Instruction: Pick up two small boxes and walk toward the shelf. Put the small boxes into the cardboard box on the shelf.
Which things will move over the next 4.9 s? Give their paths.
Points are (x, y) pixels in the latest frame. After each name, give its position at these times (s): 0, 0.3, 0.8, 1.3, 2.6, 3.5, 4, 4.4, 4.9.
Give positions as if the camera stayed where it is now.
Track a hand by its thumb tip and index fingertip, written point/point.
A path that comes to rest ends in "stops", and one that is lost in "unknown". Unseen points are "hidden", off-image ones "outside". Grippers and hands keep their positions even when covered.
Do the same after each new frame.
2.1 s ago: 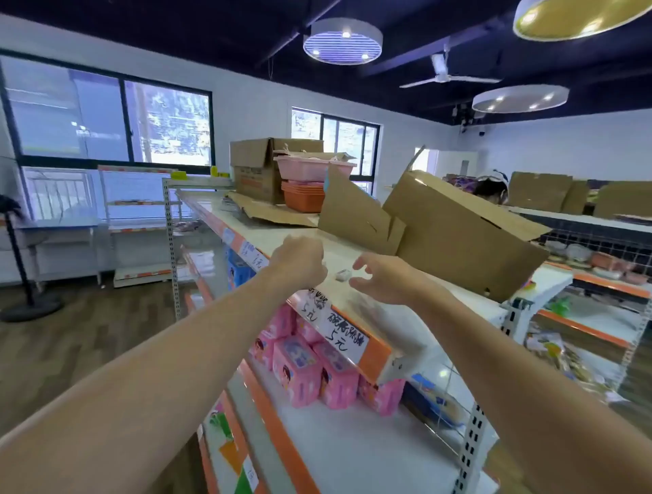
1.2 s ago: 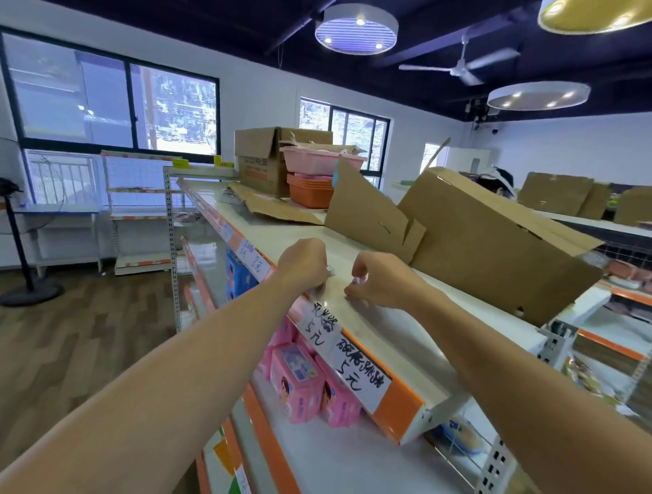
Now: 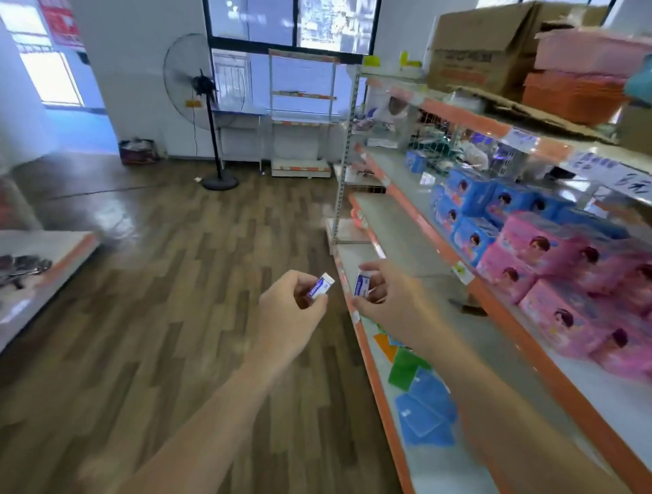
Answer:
small white and blue box: (321, 286) (301, 232) (295, 181) (272, 144) (274, 106) (320, 100) (351, 100) (367, 100) (387, 106)
small white and blue box: (362, 285) (331, 237) (314, 191) (290, 156) (284, 111) (325, 103) (350, 102) (363, 103) (382, 109)
left hand: (323, 296)/(323, 288) (302, 239)/(303, 235) (295, 183)/(293, 183) (273, 145)/(271, 145) (274, 106)/(273, 106) (320, 100)/(320, 100) (350, 101)/(351, 100) (366, 100)/(367, 100) (386, 106)/(388, 105)
right hand: (349, 298)/(357, 269) (321, 246)/(326, 226) (307, 195)/(312, 183) (284, 158)/(289, 153) (280, 111)/(285, 110) (323, 103)/(328, 102) (348, 103)/(354, 101) (362, 104)/(366, 102) (381, 110)/(386, 107)

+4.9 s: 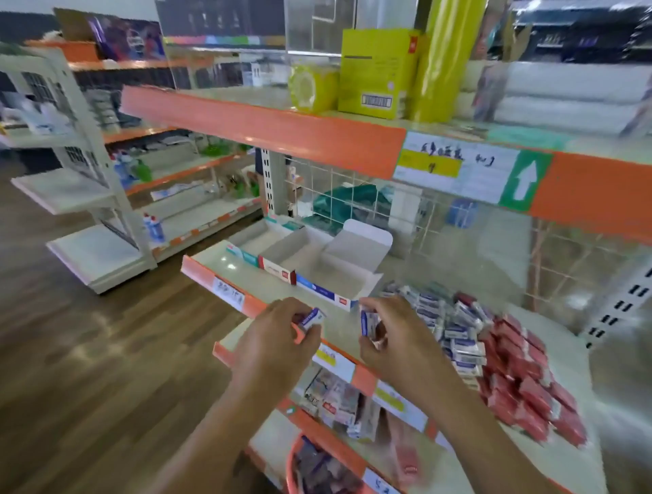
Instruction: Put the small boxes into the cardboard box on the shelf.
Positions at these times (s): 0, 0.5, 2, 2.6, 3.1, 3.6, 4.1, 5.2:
small white and blue box: (310, 320) (318, 257) (327, 237) (327, 257) hidden hidden hidden (327, 261)
small white and blue box: (369, 323) (357, 276) (352, 263) (347, 267) (345, 275) (342, 272) stops
left hand: (318, 319)/(315, 310) (325, 252)/(326, 257) (331, 244)/(339, 233) (329, 256)/(329, 249) (327, 259)/(330, 252) (326, 260)/(333, 253) (329, 261)/(335, 257) (394, 291)/(399, 290)
right hand: (360, 337)/(354, 302) (353, 283)/(348, 259) (346, 263)/(346, 252) (344, 266)/(346, 262) (340, 273)/(346, 272) (342, 276)/(344, 273) (340, 274)/(343, 271) (418, 303)/(415, 297)

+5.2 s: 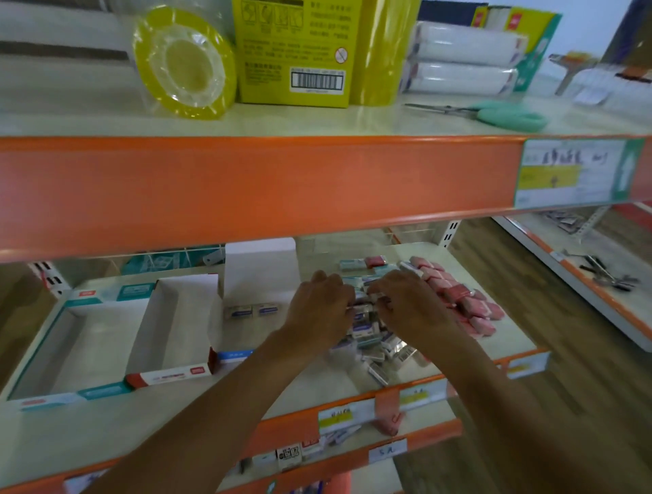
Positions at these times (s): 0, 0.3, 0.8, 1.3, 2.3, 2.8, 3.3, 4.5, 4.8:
small white and blue box: hidden hidden (359, 296) (337, 286) (269, 297) (262, 308) hidden (247, 317) (249, 316)
small white and blue box: hidden hidden (383, 290) (371, 268) (307, 297) (288, 306) (274, 315) (265, 313) (266, 313)
left hand: (356, 300)/(352, 295) (358, 292)/(355, 288) (359, 301)/(356, 291) (335, 294)/(341, 280) (276, 307)/(278, 288) (269, 308)/(260, 299) (259, 318)/(253, 295) (248, 312)/(246, 298) (245, 311)/(246, 300)
right hand: (379, 296)/(367, 292) (386, 286)/(377, 282) (382, 291)/(377, 283) (368, 272)/(355, 253) (304, 300)/(307, 292) (290, 305)/(293, 299) (274, 316)/(279, 309) (268, 316)/(272, 313) (266, 316)/(266, 310)

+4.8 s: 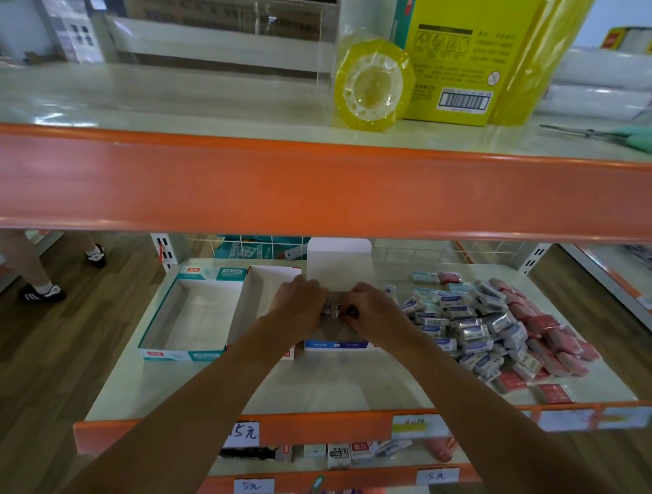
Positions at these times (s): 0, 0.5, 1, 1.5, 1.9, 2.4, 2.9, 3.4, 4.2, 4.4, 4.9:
small white and blue box: hidden hidden hidden hidden (446, 341) (414, 295) (357, 298) (333, 301) (325, 321) stops
small white and blue box: hidden hidden hidden hidden hidden (453, 291) (396, 296) (366, 307) (350, 319) stops
left hand: (324, 307)/(324, 297) (345, 304)/(338, 292) (424, 307)/(422, 308) (458, 339)/(447, 329) (453, 338)/(447, 328) (420, 303)/(428, 286) (357, 308)/(357, 291) (342, 302)/(333, 293) (327, 316)/(321, 297) (327, 315)/(323, 302) (331, 315)/(326, 302)
right hand: (343, 314)/(342, 309) (355, 299)/(351, 295) (442, 310)/(430, 302) (472, 332)/(460, 318) (466, 330)/(466, 324) (449, 295)/(437, 275) (391, 306)/(388, 290) (369, 311)/(362, 300) (349, 321)/(350, 308) (348, 322)/(349, 310) (346, 322)/(343, 304)

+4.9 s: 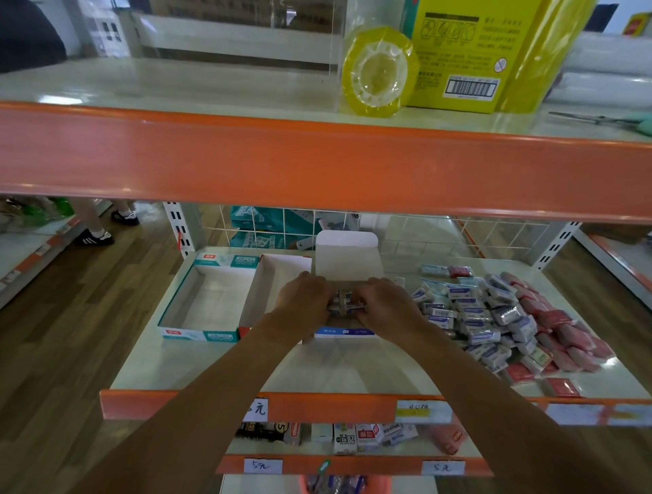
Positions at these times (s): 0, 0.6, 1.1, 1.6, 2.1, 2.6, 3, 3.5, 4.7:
small white and blue box: hidden hidden hidden hidden hidden (491, 310) (427, 283) (369, 294) (338, 319)
small white and blue box: hidden hidden hidden hidden (531, 328) (527, 312) (474, 296) (397, 300) (355, 319)
left hand: (339, 303)/(334, 290) (344, 301)/(337, 287) (426, 287)/(415, 288) (492, 324)/(483, 324) (489, 335)/(488, 325) (496, 316)/(503, 299) (433, 295)/(447, 284) (375, 301)/(373, 288) (339, 302)/(344, 291)
right hand: (353, 310)/(351, 293) (350, 302)/(354, 298) (429, 297)/(430, 286) (519, 331)/(514, 315) (518, 325)/(521, 312) (515, 317)/(516, 300) (461, 295)/(462, 269) (388, 301)/(383, 282) (359, 319)/(352, 306)

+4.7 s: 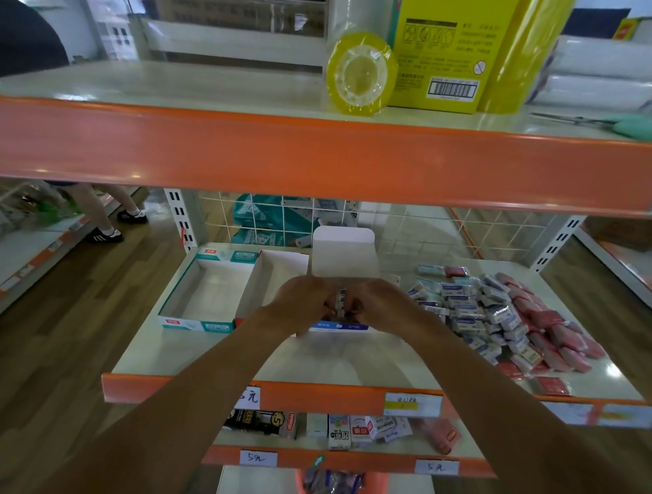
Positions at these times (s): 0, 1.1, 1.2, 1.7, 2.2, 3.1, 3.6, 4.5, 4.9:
small white and blue box: hidden hidden hidden hidden hidden hidden hidden (459, 269) (396, 260)
small white and blue box: hidden hidden hidden hidden hidden hidden (498, 279) (481, 269) (435, 264)
left hand: (333, 297)/(339, 287) (337, 293)/(334, 292) (332, 304)/(332, 299) (326, 304)/(328, 286) (348, 280)/(343, 269) (467, 287)/(468, 265) (479, 279)/(478, 282) (449, 280)/(456, 268) (399, 271)/(399, 262)
right hand: (353, 315)/(347, 302) (357, 311)/(350, 294) (354, 311)/(347, 291) (356, 311)/(345, 291) (352, 283)/(355, 266) (506, 297)/(495, 276) (499, 292)/(494, 291) (485, 274)/(487, 270) (435, 267)/(434, 262)

